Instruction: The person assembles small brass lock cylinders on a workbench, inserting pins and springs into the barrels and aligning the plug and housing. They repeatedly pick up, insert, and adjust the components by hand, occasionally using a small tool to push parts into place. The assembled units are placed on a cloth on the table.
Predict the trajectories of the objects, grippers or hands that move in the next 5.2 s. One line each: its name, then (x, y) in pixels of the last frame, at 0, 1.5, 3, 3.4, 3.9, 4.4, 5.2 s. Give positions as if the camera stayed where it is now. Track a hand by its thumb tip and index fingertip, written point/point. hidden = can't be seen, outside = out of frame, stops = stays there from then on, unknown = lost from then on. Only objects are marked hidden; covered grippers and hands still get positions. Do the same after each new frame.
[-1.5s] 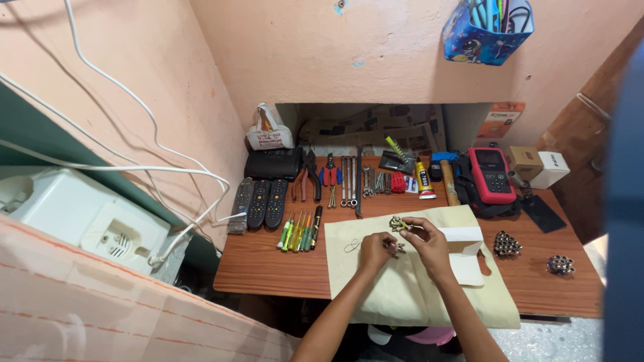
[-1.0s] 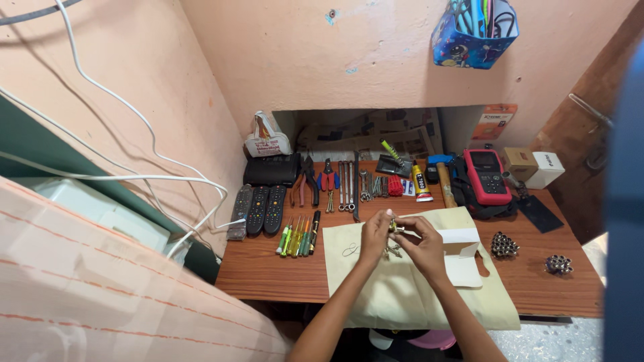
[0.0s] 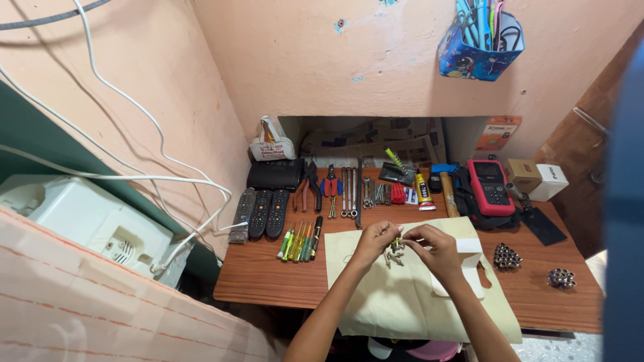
bundle of metal cylinders with yellow rubber band: (396, 242) (400, 242) (396, 237) (400, 234) (393, 221) (385, 227) (389, 235)
left hand: (401, 227)/(397, 238) (402, 225)/(401, 237) (397, 220)/(396, 231) (398, 218)/(398, 229) (390, 202)/(389, 215) (383, 208)/(380, 218) (387, 221)/(390, 231)
right hand: (405, 242)/(406, 235) (410, 244)/(407, 238) (404, 239)/(403, 231) (418, 233)/(418, 234) (397, 238)/(397, 236) (403, 248)/(409, 249) (397, 250)/(392, 242)

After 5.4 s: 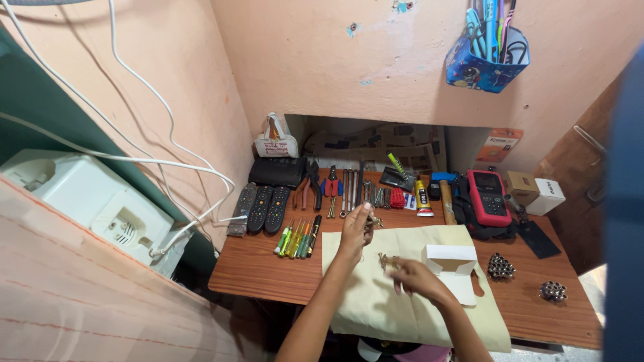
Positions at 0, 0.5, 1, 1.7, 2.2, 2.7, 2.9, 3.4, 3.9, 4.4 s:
bundle of metal cylinders with yellow rubber band: (373, 220) (406, 243) (407, 243) (406, 243) (392, 225) (392, 222) (393, 222) (391, 223) (389, 225) (393, 241)
left hand: (366, 204)/(371, 218) (398, 227)/(401, 241) (413, 252)/(408, 235) (405, 251)/(401, 235) (381, 231)/(379, 220) (378, 230)/(376, 220) (380, 233)/(377, 223) (384, 239)/(379, 230) (382, 234)/(375, 228) (377, 240)/(371, 234)
right hand: (387, 272)/(383, 258) (405, 240)/(403, 239) (420, 233)/(413, 239) (413, 227)/(408, 236) (392, 227)/(390, 213) (387, 228)/(396, 209) (388, 228)/(395, 209) (387, 229)/(390, 213) (388, 229)/(390, 218) (385, 240)/(387, 235)

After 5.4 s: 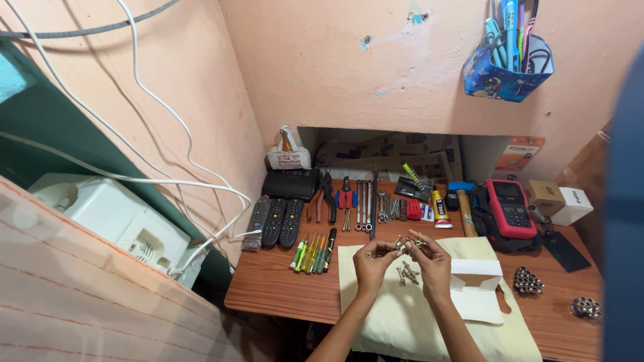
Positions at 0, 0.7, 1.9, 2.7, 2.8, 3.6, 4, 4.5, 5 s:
left hand: (399, 251)/(394, 247) (399, 245)/(395, 237) (401, 242)/(395, 239) (396, 240)/(390, 236) (398, 240)/(392, 235) (405, 240)/(398, 236) (408, 243)/(404, 238) (405, 242)/(407, 237) (404, 239)/(406, 236)

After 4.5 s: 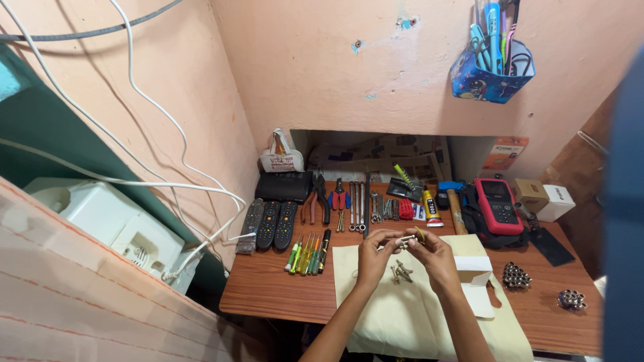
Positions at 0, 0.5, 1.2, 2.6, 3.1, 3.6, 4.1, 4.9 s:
bundle of metal cylinders with yellow rubber band: (412, 238) (411, 240) (422, 244) (421, 242) (422, 245) (425, 252) (425, 249) (417, 245)
small metal cylinder: hidden hidden hidden hidden (396, 276) (396, 275) (399, 246) (406, 235)
left hand: (398, 240)/(400, 235) (396, 236)/(398, 234) (401, 239)/(402, 243) (413, 244)/(411, 237) (408, 240)/(408, 234) (395, 276)/(398, 270) (393, 244)/(395, 243) (406, 234)/(413, 225)
right hand: (410, 242)/(408, 232) (409, 245)/(408, 231) (423, 250)/(422, 240) (417, 248)/(417, 238) (422, 247)/(422, 240) (425, 253)/(425, 247) (427, 251)/(427, 245) (416, 248)/(416, 241)

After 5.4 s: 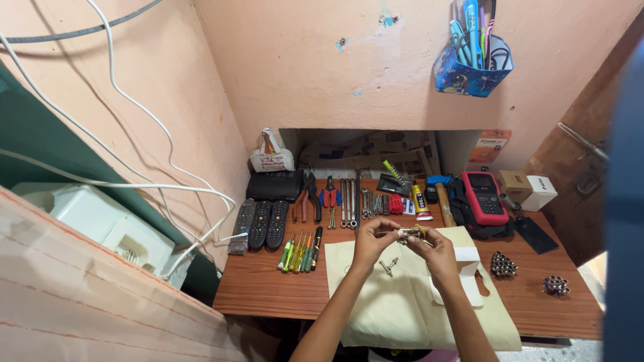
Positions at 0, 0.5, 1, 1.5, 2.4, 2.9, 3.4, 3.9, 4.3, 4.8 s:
bundle of metal cylinders with yellow rubber band: (411, 235) (412, 231) (403, 232) (386, 233) (389, 231) (399, 239) (379, 235) (376, 239) (390, 236) (423, 232)
small metal cylinder: (385, 268) (385, 268) (385, 268) (385, 268) (385, 268) (383, 269) (369, 239) (366, 241) (378, 243) (412, 239)
left hand: (401, 233)/(398, 227) (402, 230)/(404, 225) (392, 233)/(397, 227) (375, 235)/(378, 228) (378, 264)/(381, 252) (380, 273)/(383, 267) (371, 236)/(368, 231) (369, 239)/(366, 236) (387, 244)/(386, 234) (418, 237)/(416, 231)
right hand: (411, 238)/(411, 230) (411, 235)/(410, 227) (403, 236)/(402, 225) (386, 236)/(383, 228) (391, 231)/(388, 228) (401, 239)/(398, 236) (381, 235)/(377, 230) (376, 242)/(370, 229) (390, 238)/(384, 230) (419, 234)/(412, 226)

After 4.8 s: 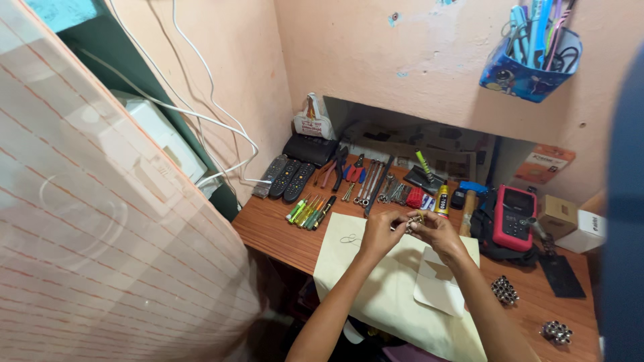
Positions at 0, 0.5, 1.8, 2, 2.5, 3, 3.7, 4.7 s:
bundle of metal cylinders with yellow rubber band: (415, 222) (412, 223) (400, 220) (398, 217) (399, 215) (404, 211) (395, 198) (392, 196)
small metal cylinder: (399, 225) (394, 226) (384, 223) (381, 222) (380, 221) hidden hidden hidden
small metal cylinder: (387, 246) (387, 246) (387, 246) (387, 246) (386, 242) (384, 238) (386, 197) hidden
left hand: (405, 224)/(406, 218) (401, 226)/(405, 219) (389, 225)/(393, 219) (386, 224)/(390, 218) (387, 220)/(387, 207) (382, 241)/(383, 241) (391, 200)/(387, 194) (394, 201)/(391, 182)
right hand: (412, 224)/(409, 216) (412, 222)/(410, 217) (401, 221)/(397, 206) (398, 219)/(395, 202) (402, 215)/(400, 208) (406, 211)/(404, 204) (399, 203)/(397, 192) (403, 194)/(394, 191)

